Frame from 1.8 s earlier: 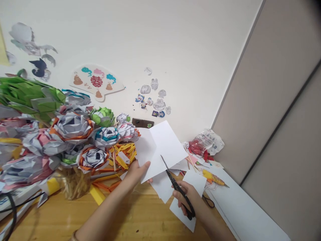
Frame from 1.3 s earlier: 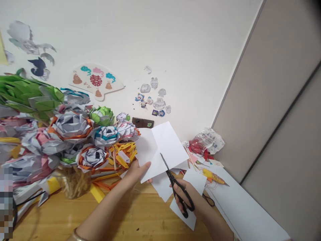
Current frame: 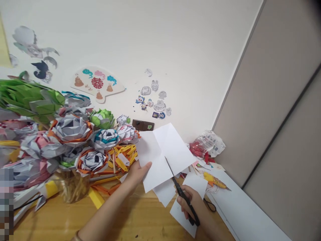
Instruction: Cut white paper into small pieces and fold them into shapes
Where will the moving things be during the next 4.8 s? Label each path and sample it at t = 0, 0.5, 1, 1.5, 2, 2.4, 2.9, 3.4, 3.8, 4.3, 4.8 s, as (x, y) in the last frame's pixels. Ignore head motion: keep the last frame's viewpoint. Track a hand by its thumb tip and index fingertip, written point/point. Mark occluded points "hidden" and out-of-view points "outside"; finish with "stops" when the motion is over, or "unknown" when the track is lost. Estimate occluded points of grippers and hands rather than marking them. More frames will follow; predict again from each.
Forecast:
creased white paper sheet: (164, 155) (166, 158) (165, 158) (166, 159) (165, 161) (162, 162) (163, 164) (161, 165) (159, 168) (160, 166) (154, 161)
right hand: (174, 197)/(176, 194) (175, 196)/(177, 197) (171, 198)/(174, 196) (175, 191)/(174, 195) (171, 197)/(174, 197) (169, 198)/(172, 199) (172, 196)/(172, 199) (173, 196)/(171, 198) (174, 195)/(172, 199) (176, 195)/(171, 198) (199, 190)/(179, 207)

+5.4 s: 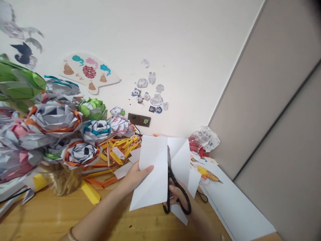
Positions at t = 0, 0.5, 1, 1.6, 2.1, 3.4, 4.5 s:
black-handled scissors: (171, 175) (173, 178) (175, 181) (173, 174) (172, 175) (175, 159) (191, 168)
creased white paper sheet: (160, 167) (162, 170) (162, 170) (157, 171) (156, 172) (149, 170) (143, 169)
white paper half-sheet: hidden hidden hidden hidden hidden (168, 173) (165, 164)
left hand: (154, 165)/(152, 163) (156, 167)/(153, 164) (157, 166)/(155, 165) (157, 169)/(154, 167) (156, 168)/(154, 167) (148, 164)/(147, 161) (138, 157)/(139, 156)

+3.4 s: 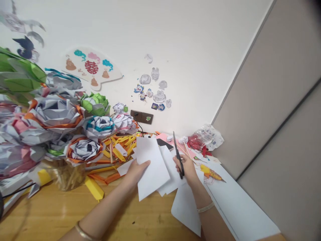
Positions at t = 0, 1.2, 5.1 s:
black-handled scissors: (179, 157) (196, 167) (196, 167)
creased white paper sheet: (152, 167) (145, 167) (156, 163)
white paper half-sheet: (171, 171) (168, 162) hidden
left hand: (151, 161)/(150, 159) (141, 154)/(141, 154) unknown

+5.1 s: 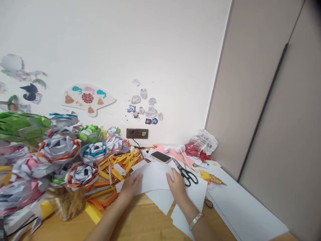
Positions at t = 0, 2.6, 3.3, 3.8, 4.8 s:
creased white paper sheet: (154, 177) (156, 181) (159, 184) (155, 183) (147, 175)
right hand: (167, 173)/(166, 171) (159, 176)/(162, 171) (166, 169)/(167, 178) (163, 172)/(164, 179) unknown

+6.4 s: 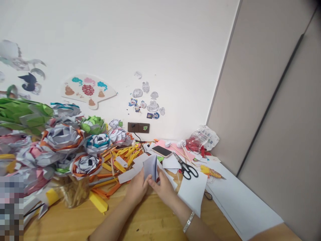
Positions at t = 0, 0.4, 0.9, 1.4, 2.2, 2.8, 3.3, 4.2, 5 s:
black-handled scissors: (186, 167) (186, 167) (186, 167) (186, 167) (188, 162) (173, 185) (164, 170) (158, 166) (160, 168)
creased white paper sheet: (150, 168) (152, 169) (156, 167) (154, 165) (140, 153) (155, 156) (155, 154) (153, 153) (156, 153)
left hand: (151, 173)/(150, 167) (149, 172)/(151, 167) (149, 170)/(148, 178) (145, 166)/(143, 171) (132, 159)/(132, 162) (146, 160)/(145, 163) stops
right hand: (149, 180)/(153, 165) (150, 182)/(152, 168) (167, 167)/(163, 166) (179, 163)/(177, 162) (201, 168)/(193, 158) (191, 209)/(179, 196) (179, 191)/(169, 189) (167, 176)/(159, 180) (164, 188)/(163, 182)

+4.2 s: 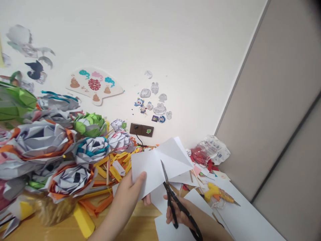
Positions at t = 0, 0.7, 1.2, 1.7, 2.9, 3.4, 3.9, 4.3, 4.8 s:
black-handled scissors: (171, 193) (173, 196) (175, 199) hidden (177, 196) (180, 199) (175, 202) stops
creased white paper sheet: (160, 165) (163, 166) (162, 165) (167, 167) (165, 168) (166, 169) (166, 173) stops
left hand: (150, 173)/(147, 180) (152, 174)/(150, 181) (151, 173)/(148, 182) (154, 175)/(153, 186) (154, 175)/(155, 190) (156, 176)/(155, 183) (154, 174)/(153, 178) (153, 173)/(151, 174) (152, 173)/(152, 175)
right hand: (174, 198)/(162, 199) (169, 215)/(166, 203) (169, 215)/(168, 202) unknown

